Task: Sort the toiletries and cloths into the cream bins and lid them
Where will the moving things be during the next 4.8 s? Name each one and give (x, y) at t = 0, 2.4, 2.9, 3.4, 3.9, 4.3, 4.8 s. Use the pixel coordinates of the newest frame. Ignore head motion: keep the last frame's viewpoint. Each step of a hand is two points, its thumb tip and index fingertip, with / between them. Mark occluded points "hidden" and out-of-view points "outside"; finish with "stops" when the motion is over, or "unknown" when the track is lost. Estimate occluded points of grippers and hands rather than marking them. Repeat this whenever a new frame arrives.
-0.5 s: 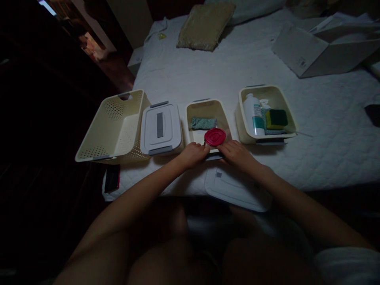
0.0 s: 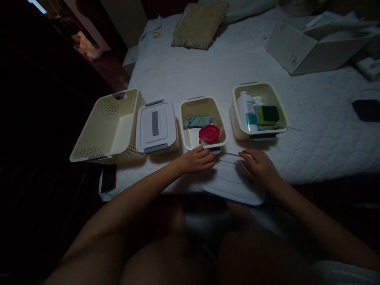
medium grey plastic lid: (234, 177) (266, 169) (227, 123) (206, 120) (203, 88) (192, 112) (191, 116)
left hand: (210, 164)/(213, 162) (225, 162)/(219, 168) (188, 109)/(187, 114) (173, 109)/(172, 113) (172, 104)/(173, 107) (164, 100)/(173, 107) (175, 113)/(175, 114)
right hand: (241, 163)/(239, 155) (312, 152)/(304, 153) (264, 109)/(264, 107) (230, 116)/(234, 111) (228, 96)/(233, 85) (199, 135)/(193, 131) (207, 134)/(208, 122)

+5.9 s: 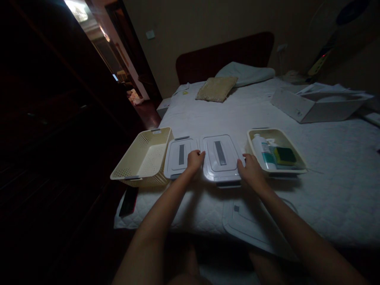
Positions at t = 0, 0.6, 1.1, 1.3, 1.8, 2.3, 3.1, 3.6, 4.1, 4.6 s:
medium grey plastic lid: (221, 154) (223, 156) (222, 157) (223, 156) (228, 156) stops
left hand: (205, 152)/(203, 158) (209, 157)/(207, 160) (204, 159)/(206, 161) (203, 162)/(207, 160) (210, 161)/(212, 155) (209, 160)/(209, 156) (225, 187)/(225, 180) stops
right hand: (239, 160)/(241, 155) (241, 162)/(244, 158) (244, 161)/(243, 158) (245, 161)/(241, 161) (252, 160)/(247, 158) (250, 161)/(246, 162) (242, 185)/(238, 177) (239, 188)/(238, 179) (239, 187)/(240, 181) (238, 185)/(241, 181)

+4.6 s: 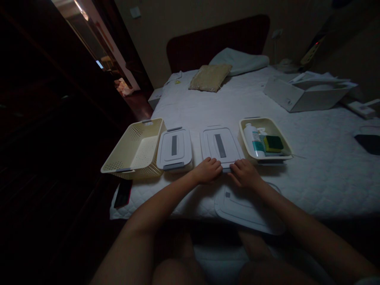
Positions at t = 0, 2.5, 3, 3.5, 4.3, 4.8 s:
medium grey plastic lid: (221, 146) (224, 133) (224, 140) (223, 142) (221, 142) (218, 146)
left hand: (219, 175)/(218, 170) (210, 144)/(211, 151) (190, 136)/(190, 140) (192, 146)/(191, 150) (215, 164)/(221, 168) (213, 164)/(214, 177)
right hand: (229, 173)/(232, 169) (238, 147)/(240, 142) (250, 146)/(249, 142) (248, 141)/(250, 138) (226, 124)/(223, 123) (220, 132)/(217, 126)

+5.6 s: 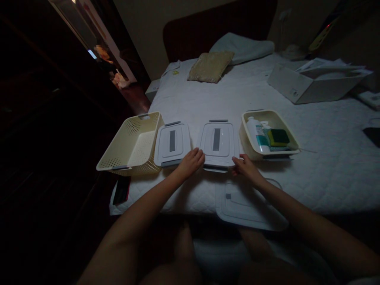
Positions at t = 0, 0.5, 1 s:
left hand: (200, 161)/(204, 156) (200, 164)/(204, 159) (207, 167)/(212, 161)
right hand: (232, 157)/(237, 157) (235, 152)/(236, 149) (230, 172)/(227, 157)

